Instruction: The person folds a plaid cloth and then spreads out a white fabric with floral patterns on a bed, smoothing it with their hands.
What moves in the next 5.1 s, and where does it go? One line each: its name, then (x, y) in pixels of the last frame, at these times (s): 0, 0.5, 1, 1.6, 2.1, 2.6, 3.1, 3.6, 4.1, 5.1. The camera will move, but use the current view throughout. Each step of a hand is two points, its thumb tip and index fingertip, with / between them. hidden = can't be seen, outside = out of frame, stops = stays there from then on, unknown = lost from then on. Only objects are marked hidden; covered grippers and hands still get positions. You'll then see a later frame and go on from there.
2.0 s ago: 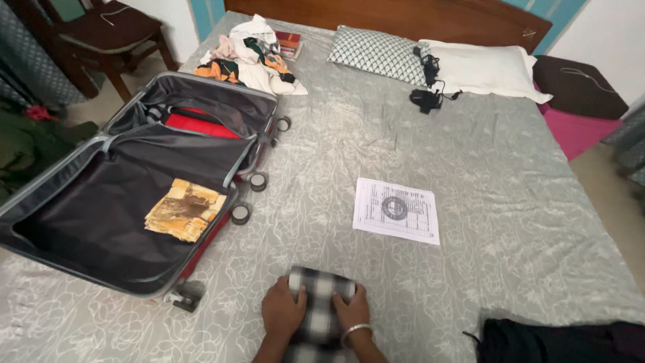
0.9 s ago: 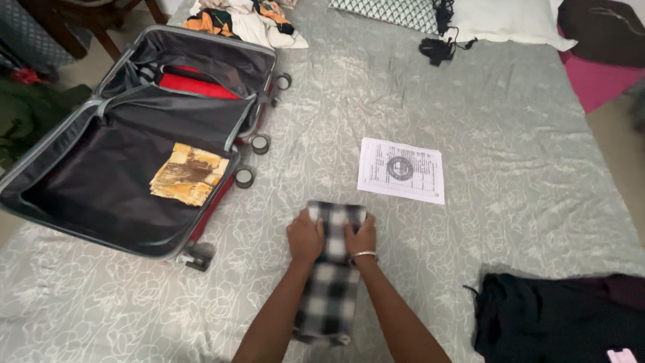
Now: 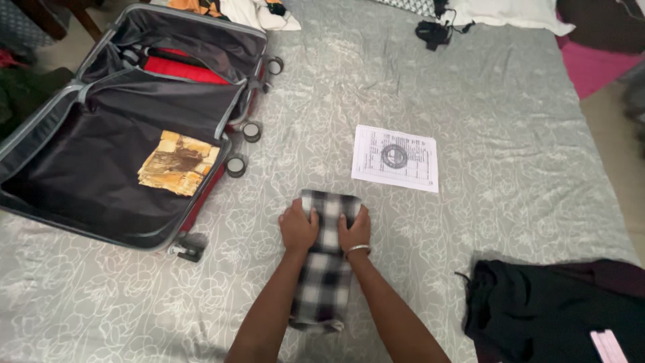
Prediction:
left hand: (314, 210)/(300, 200) (315, 209)/(300, 201) (317, 210)/(302, 201) (316, 212)/(299, 200) (330, 220)/(327, 198) stops
right hand: (342, 216)/(362, 205) (343, 215)/(363, 204) (345, 216)/(366, 205) (344, 220)/(363, 198) (334, 223)/(344, 201) (335, 226)/(343, 203) (335, 224)/(344, 202) stops

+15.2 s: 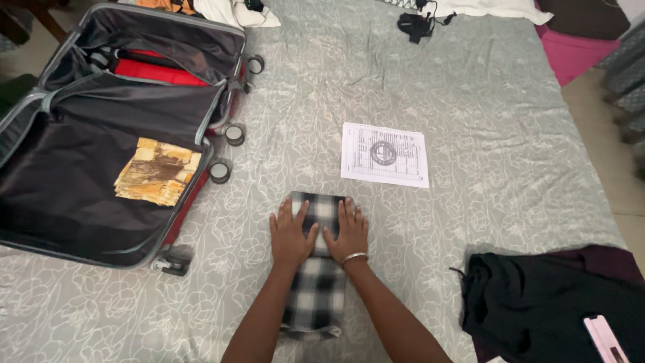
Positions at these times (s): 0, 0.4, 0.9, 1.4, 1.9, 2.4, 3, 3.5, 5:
left hand: (317, 226)/(305, 200) (316, 225)/(304, 200) (318, 225)/(306, 200) (317, 227)/(305, 202) (318, 225)/(304, 199) (319, 226)/(307, 202) (319, 226)/(307, 201) (318, 226)/(307, 200) (301, 238)/(287, 218)
right hand: (325, 231)/(343, 201) (324, 230)/(342, 200) (326, 230)/(344, 202) (326, 231)/(343, 202) (325, 230)/(343, 201) (326, 231)/(345, 202) (327, 231)/(346, 202) (327, 230)/(345, 201) (345, 246)/(353, 222)

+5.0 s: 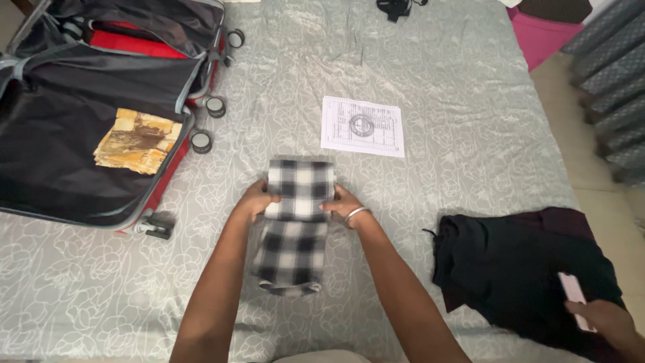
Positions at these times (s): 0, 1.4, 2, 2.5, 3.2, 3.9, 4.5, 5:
left hand: (279, 200)/(266, 183) (257, 216)/(270, 210) (305, 229)/(302, 206) (305, 231)/(295, 204) (298, 226)/(298, 202) (292, 226)/(279, 201) (294, 224)/(292, 201) (290, 224)/(261, 202)
right hand: (320, 205)/(328, 185) (333, 221)/(322, 216) (305, 229)/(309, 206) (304, 234)/(321, 205) (303, 230)/(312, 205) (300, 234)/(323, 204) (298, 230)/(303, 204) (302, 234)/(326, 203)

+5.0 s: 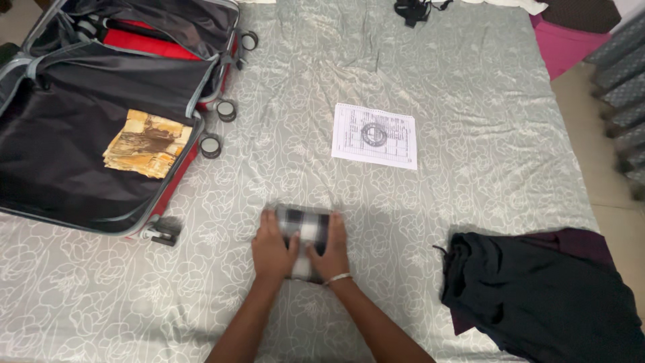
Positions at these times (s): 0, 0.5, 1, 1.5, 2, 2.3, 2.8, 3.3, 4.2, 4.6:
black and white plaid cloth: (303, 243) (305, 245) (318, 255) (320, 259) (318, 258) (318, 257) (317, 262) (316, 262) (319, 255) (332, 233)
left hand: (297, 234)/(269, 210) (289, 226)/(271, 222) (299, 239)/(291, 234) (298, 251)/(296, 231) (299, 252)/(299, 231) (300, 251)/(298, 232) (297, 256)/(297, 237) (297, 255)/(297, 235) (288, 248)/(273, 211) (287, 212)/(260, 165)
right hand: (308, 244)/(334, 214) (328, 238)/(328, 235) (344, 244)/(346, 234) (338, 253)/(345, 230) (339, 252)/(347, 229) (339, 252)/(347, 229) (337, 256)/(345, 233) (337, 256)/(346, 232) (343, 250)/(372, 223) (385, 237)/(372, 205)

